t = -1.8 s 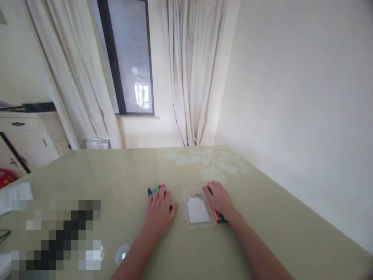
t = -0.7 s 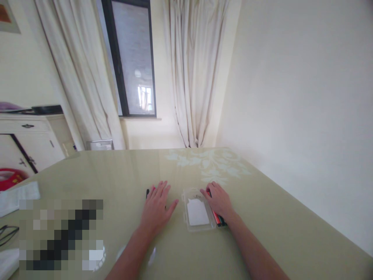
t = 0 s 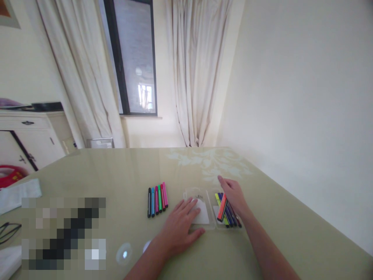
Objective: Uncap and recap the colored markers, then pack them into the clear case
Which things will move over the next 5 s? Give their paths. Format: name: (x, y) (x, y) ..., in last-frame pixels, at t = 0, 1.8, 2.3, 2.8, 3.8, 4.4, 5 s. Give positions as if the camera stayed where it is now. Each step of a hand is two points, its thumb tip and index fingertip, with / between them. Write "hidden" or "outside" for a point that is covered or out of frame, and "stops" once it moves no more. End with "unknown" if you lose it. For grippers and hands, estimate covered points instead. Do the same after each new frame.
dark blue marker: (230, 217) (230, 217) (230, 217) (230, 217) (230, 217) (225, 214) (229, 206)
yellow marker: (222, 211) (222, 211) (222, 211) (222, 211) (222, 211) (221, 212) (227, 203)
red marker: (163, 197) (163, 197) (163, 197) (163, 197) (170, 193) (164, 195) (164, 195)
orange marker: (222, 207) (150, 192) stops
dark green marker: (225, 208) (140, 201) (140, 201) (140, 201) (156, 186) (152, 186) (152, 186)

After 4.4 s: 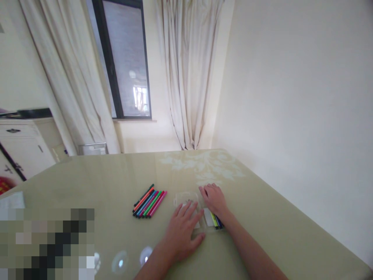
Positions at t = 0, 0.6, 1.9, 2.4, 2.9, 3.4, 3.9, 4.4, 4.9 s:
clear plastic case: (201, 212) (201, 212) (201, 212) (201, 212) (201, 212) (201, 212) (211, 210) (217, 206) (218, 207)
brown marker: (224, 213) (224, 213) hidden (226, 215) (198, 212) (168, 203) (170, 206) (165, 214) (162, 217)
dark purple marker: (220, 212) (220, 212) (222, 218) (223, 215) (197, 211) (167, 200) (168, 202) (165, 207) (160, 213)
dark blue marker: (217, 219) (219, 212) (159, 209) stops
yellow marker: (213, 218) (217, 209) (156, 207) stops
orange marker: (143, 201) (143, 201) (143, 201) (143, 201) (143, 201) (143, 201) (143, 201) (146, 195) (146, 193)
left hand: (204, 237)/(206, 212) (203, 235)/(202, 205) (198, 238)/(200, 214) (199, 239)/(199, 217) (189, 217)/(197, 201) (165, 210)/(166, 198) (167, 208)/(165, 194) (153, 198)/(142, 193) (146, 189)/(141, 186)
right hand: (201, 187)/(204, 194) (215, 179)/(219, 194) (208, 190)/(211, 197) (209, 189)/(217, 198) (194, 192)/(195, 205) (204, 201)/(200, 196) (208, 198)/(203, 193) (211, 192)/(208, 187) (165, 187)/(170, 182)

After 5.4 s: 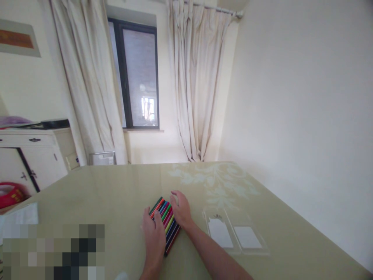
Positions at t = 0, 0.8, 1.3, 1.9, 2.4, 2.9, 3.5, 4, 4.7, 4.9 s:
clear plastic case: (234, 232) (234, 232) (234, 232) (233, 233) (226, 236) (215, 228) (222, 232) (222, 232) (223, 232) (235, 226)
brown marker: (173, 240) (174, 237) (176, 237) (177, 232) (171, 238) (165, 245) (177, 233) (191, 230) (178, 227) (175, 225)
dark purple marker: (171, 236) (173, 234) (174, 235) hidden hidden (165, 256) stops
dark blue marker: (170, 233) (172, 226) (174, 232) hidden hidden hidden hidden (180, 250) stops
yellow marker: (168, 227) (169, 223) (171, 227) (178, 219) hidden hidden hidden (165, 233) stops
pink marker: (167, 221) (167, 220) (168, 224) hidden hidden hidden hidden (160, 231) stops
red marker: (166, 218) (166, 217) (167, 222) hidden hidden hidden hidden (157, 229) stops
bright green marker: (165, 215) (165, 215) (166, 219) hidden hidden hidden (157, 227) stops
magenta marker: (163, 212) (163, 212) (164, 217) hidden hidden hidden (153, 227) stops
light blue marker: (161, 211) (162, 209) (163, 214) hidden hidden hidden (150, 224) stops
black marker: hidden (161, 207) (162, 212) hidden hidden hidden (149, 222) stops
orange marker: (157, 208) (160, 204) (161, 209) hidden hidden hidden (148, 220) stops
dark green marker: (156, 206) (158, 202) (159, 207) (153, 212) (146, 215) (144, 218) stops
brown marker cap: hidden hidden hidden hidden hidden hidden (187, 221) (199, 219) (190, 220) (185, 219)
left hand: (154, 209)/(148, 205) (151, 205)/(145, 201) (152, 209)/(148, 204) (187, 223)/(172, 202) (176, 221)/(165, 204) (170, 219)/(168, 222) (187, 224)/(184, 230) (197, 228)/(196, 225) (178, 229)/(182, 229) (177, 224)/(177, 227)
right hand: (172, 195)/(171, 192) (162, 191)/(159, 192) (165, 195)/(160, 201) (228, 220)/(225, 214) (219, 225)/(216, 217) (209, 215)/(208, 210) (202, 216)/(200, 214) (203, 211)/(199, 211) (201, 230)/(200, 222) (220, 224)/(215, 219)

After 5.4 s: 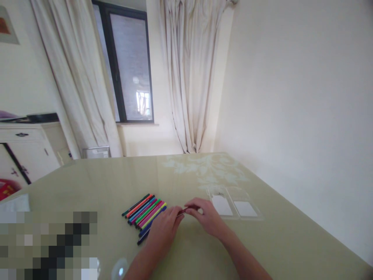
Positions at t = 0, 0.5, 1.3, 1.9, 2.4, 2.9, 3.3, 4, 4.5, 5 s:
brown marker: (177, 215) (167, 212) (176, 238) stops
dark purple marker: (146, 233) (146, 233) (146, 233) (167, 218) (165, 209) (171, 221) (172, 230) (174, 233) stops
dark blue marker: (153, 222) (153, 222) (153, 222) (153, 222) (153, 222) (153, 222) (153, 222) (166, 215) (164, 209) (168, 226)
brown marker cap: (186, 208) (208, 187) (191, 196) stops
dark purple marker cap: hidden hidden hidden (173, 215) (210, 185) (200, 195) (192, 202) stops
dark blue marker cap: hidden hidden hidden hidden hidden hidden hidden (174, 208) (203, 189) (199, 195)
left hand: (181, 213)/(182, 215) (172, 210)/(176, 210) (181, 238)/(183, 234) (167, 220)/(166, 220) (170, 205)/(169, 207) (176, 220)/(177, 221) (180, 225)/(180, 229) (168, 212)/(168, 215) (171, 207)/(171, 210) (175, 223)/(172, 225)
right hand: (188, 209)/(184, 207) (208, 190)/(207, 186) (196, 197)/(191, 196) (188, 205)/(186, 203) (208, 187)/(207, 185) (199, 197)/(198, 195) (194, 202)/(191, 202) (198, 204)/(191, 202) (200, 192)/(199, 190) (198, 197)/(198, 196)

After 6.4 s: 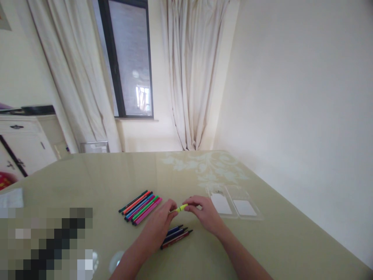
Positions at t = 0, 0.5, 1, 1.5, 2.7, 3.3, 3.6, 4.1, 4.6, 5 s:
yellow marker: (174, 212) (164, 219) (166, 228) stops
pink marker: (149, 211) (149, 211) (151, 210) (160, 212) (162, 220) (165, 223) stops
red marker: (146, 211) (146, 211) (146, 211) (146, 211) (146, 211) (146, 211) (146, 211) (151, 211) (154, 211) (157, 210)
yellow marker cap: (184, 207) (207, 187) (193, 208) (191, 205) (194, 205) (193, 205) (193, 204) (193, 204) hidden hidden
pink marker cap: (159, 201) (159, 201) (160, 202) (169, 206) (199, 189) (184, 198) (184, 194) stops
left hand: (177, 210)/(176, 215) (170, 217)/(169, 219) (153, 205)/(151, 208) (161, 210)/(159, 214) (170, 214)/(167, 218) (174, 240)/(169, 224) (175, 239)/(169, 225) (167, 210)/(163, 210) (155, 212)/(155, 210) (157, 209)/(157, 211)
right hand: (184, 206)/(182, 207) (207, 191)/(206, 187) (198, 209)/(195, 209) (186, 207)/(183, 205) (199, 191)/(199, 191) (186, 199)/(184, 200) (187, 193)/(183, 195) (191, 206)/(188, 196) (195, 203)/(192, 197) (190, 199)/(186, 191)

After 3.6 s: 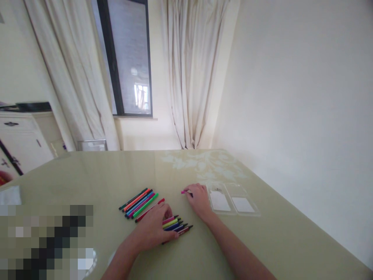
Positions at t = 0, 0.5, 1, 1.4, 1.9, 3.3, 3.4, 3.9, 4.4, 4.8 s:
red marker: (150, 210) (153, 209) (155, 209) (158, 207) (170, 203) (162, 218) stops
bright green marker: (146, 206) (146, 206) (146, 206) (146, 206) (146, 206) (148, 203) (148, 203) (167, 205) (155, 207) (159, 215)
red marker cap: (161, 201) (162, 201) (162, 202) (166, 201) (181, 198) (184, 196) stops
bright green marker cap: hidden hidden (156, 196) (156, 196) (156, 196) (156, 196) (156, 197) (178, 201) (199, 185) (196, 187)
left hand: (175, 236)/(169, 221) (167, 207)/(163, 208) (155, 209)/(156, 207) (158, 207)/(158, 208) (170, 202)/(172, 205) (156, 201)/(157, 205) (150, 201)/(150, 202) (168, 204)/(169, 206) (159, 203)/(158, 206) (163, 209)/(162, 214)
right hand: (186, 191)/(183, 193) (191, 204)/(188, 194) (195, 200)/(192, 194) (190, 197)/(186, 189) (180, 200)/(177, 195) (187, 195)/(185, 196) (187, 195)/(185, 196) (176, 202)/(173, 198) (198, 188)/(198, 184) (195, 187)/(194, 186)

